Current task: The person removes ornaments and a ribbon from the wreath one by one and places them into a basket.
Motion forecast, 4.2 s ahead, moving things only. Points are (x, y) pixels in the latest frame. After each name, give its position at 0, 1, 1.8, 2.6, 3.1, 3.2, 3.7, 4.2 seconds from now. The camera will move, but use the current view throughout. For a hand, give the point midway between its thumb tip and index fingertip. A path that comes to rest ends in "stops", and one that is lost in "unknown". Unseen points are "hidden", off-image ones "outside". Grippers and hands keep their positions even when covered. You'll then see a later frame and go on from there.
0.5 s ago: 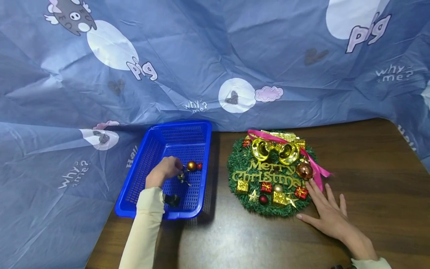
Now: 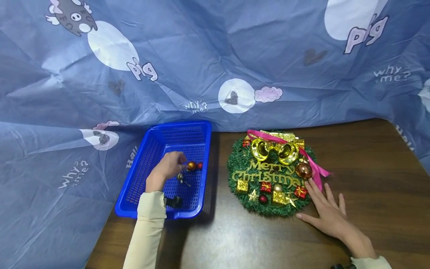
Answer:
left hand: (185, 163) (226, 169) (248, 184) (262, 197) stops

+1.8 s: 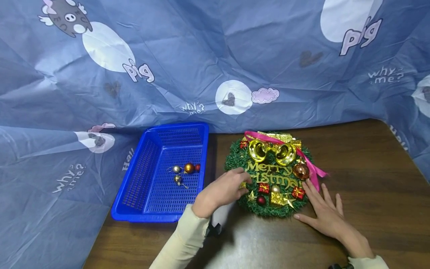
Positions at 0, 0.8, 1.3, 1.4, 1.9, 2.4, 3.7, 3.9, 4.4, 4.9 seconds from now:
dark red ball ornament: (261, 200) hidden hidden hidden hidden hidden (234, 170) (222, 165) (200, 158) (184, 162)
left hand: (246, 185) (260, 198) (257, 197) (257, 197) (256, 197) (259, 197) (233, 169) (222, 164) (201, 159) (185, 160)

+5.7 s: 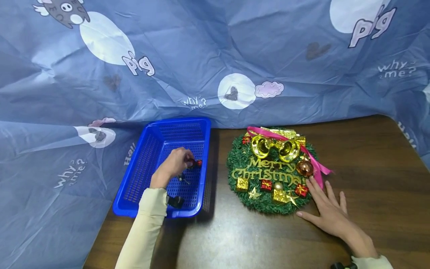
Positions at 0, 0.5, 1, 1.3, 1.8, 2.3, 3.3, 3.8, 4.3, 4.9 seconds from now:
dark red ball ornament: (190, 163) (194, 166) (197, 170) stops
left hand: (192, 160) (195, 164) (192, 162) (197, 156) (222, 157) (250, 168) (278, 183) (278, 186) (277, 187) (275, 176)

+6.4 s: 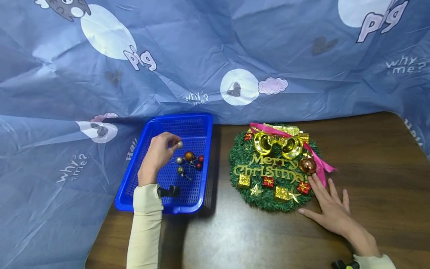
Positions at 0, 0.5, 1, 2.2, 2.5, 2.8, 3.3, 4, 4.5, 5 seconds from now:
small gold ball ornament: (179, 144) (168, 156) (167, 165) stops
large copper ball ornament: (307, 165) (307, 165) (307, 165) (307, 165) (307, 165) (307, 165) (310, 166) (309, 162) (306, 153) (276, 136)
left hand: (181, 143) (170, 154) (168, 160) (250, 142) (280, 151) (297, 158) (307, 163) (306, 159) (302, 151) (273, 137)

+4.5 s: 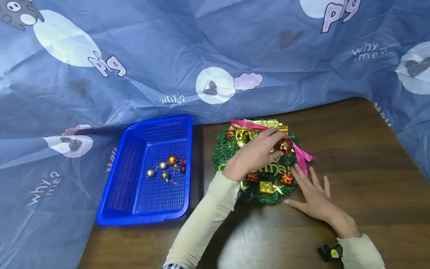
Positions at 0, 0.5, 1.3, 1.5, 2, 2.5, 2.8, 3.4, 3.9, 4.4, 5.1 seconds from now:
large copper ball ornament: (284, 146) (253, 133) (167, 124) (165, 130) (172, 140) (175, 147) (176, 150) stops
pink satin ribbon: (290, 140) (290, 140) (290, 140) (290, 140) (290, 140) (290, 140) (290, 140) (290, 140) (290, 140) (284, 136) (277, 115)
left hand: (280, 145) (250, 134) (167, 125) (165, 129) (173, 139) (174, 143) (177, 125) (240, 118) (258, 124) (257, 130) (258, 108)

